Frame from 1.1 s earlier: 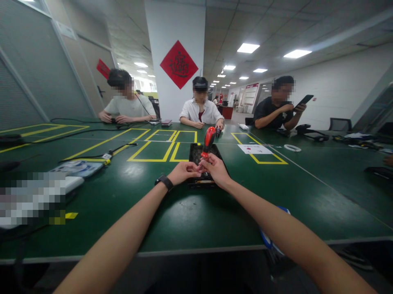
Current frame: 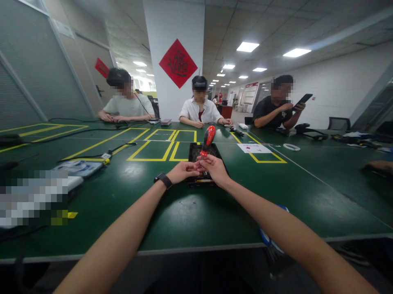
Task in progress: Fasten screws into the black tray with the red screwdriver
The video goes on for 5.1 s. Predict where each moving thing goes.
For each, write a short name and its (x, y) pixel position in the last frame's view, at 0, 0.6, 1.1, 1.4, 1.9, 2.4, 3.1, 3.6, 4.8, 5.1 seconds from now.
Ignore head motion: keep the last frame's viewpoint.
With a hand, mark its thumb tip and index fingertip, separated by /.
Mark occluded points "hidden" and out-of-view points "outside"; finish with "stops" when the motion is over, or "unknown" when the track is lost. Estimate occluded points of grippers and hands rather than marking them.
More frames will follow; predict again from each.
red and black screwdriver: (207, 144) (208, 144) (207, 144) (207, 144) (208, 143) (208, 146) (216, 138) (228, 160) (224, 157) (224, 157)
left hand: (199, 174)/(200, 173) (198, 174)/(200, 173) (199, 173)/(201, 175) (198, 176)/(198, 171) (198, 175)/(200, 174) (199, 176)/(198, 175) (201, 168)/(202, 167) (193, 168)/(197, 167) stops
right hand: (203, 161)/(199, 158) (202, 161)/(198, 155) (202, 161)/(198, 156) (201, 164)/(201, 161) (203, 161)/(199, 159) (203, 160)/(197, 160) (214, 151)/(211, 152) (231, 164)/(232, 165) (206, 173)/(209, 172) (208, 172)/(208, 171)

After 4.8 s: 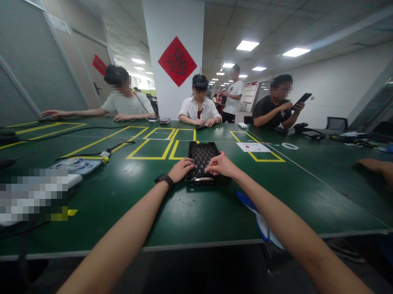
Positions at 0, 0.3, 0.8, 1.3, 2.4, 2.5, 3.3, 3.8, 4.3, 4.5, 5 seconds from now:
red and black screwdriver: (222, 154) (222, 154) (222, 154) (222, 154) (222, 154) (222, 154) (222, 154) (222, 154) (226, 158) (228, 158) (222, 135)
left hand: (193, 165)/(197, 167) (193, 165)/(197, 168) (193, 165)/(197, 167) (193, 166)/(196, 164) (193, 165)/(196, 164) (193, 165)/(196, 164) (193, 165)/(196, 164) (191, 166)/(196, 165) (192, 157)/(197, 158) (210, 157)/(210, 156) (214, 168)/(211, 166)
right hand: (206, 171)/(209, 171) (208, 170)/(208, 169) (208, 171)/(207, 169) (208, 173)/(206, 172) (206, 172)/(207, 174) (207, 171)/(207, 173) (211, 176)/(206, 174) (212, 167)/(209, 164) (224, 162)/(228, 168) (225, 165)/(230, 169) (216, 151)/(212, 155)

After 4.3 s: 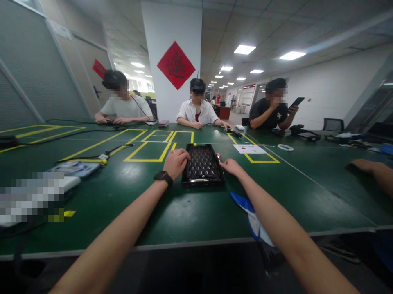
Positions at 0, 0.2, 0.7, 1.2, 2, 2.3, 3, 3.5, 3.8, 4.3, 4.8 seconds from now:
red and black screwdriver: (219, 159) (221, 159) (211, 138) (208, 140) (206, 141) (211, 141) (205, 142) (208, 142) (211, 142) (207, 142) (207, 143)
left hand: (187, 159)/(192, 160) (205, 158)/(205, 158) (208, 169)/(206, 168) (207, 169)/(206, 169) (207, 171)/(205, 171) (207, 170)/(207, 170) (206, 172)/(208, 172) (207, 172)/(204, 171) (206, 170)/(207, 172) (206, 172)/(205, 171) (207, 172)/(204, 171)
right hand: (220, 163)/(224, 169) (221, 166)/(225, 170) (209, 152)/(207, 156) (209, 154)/(206, 155) (206, 156)/(206, 158) (210, 154)/(204, 152) (209, 155)/(203, 155) (208, 155)/(207, 156) (209, 155)/(202, 154) (208, 155)/(203, 155) (207, 157)/(205, 156)

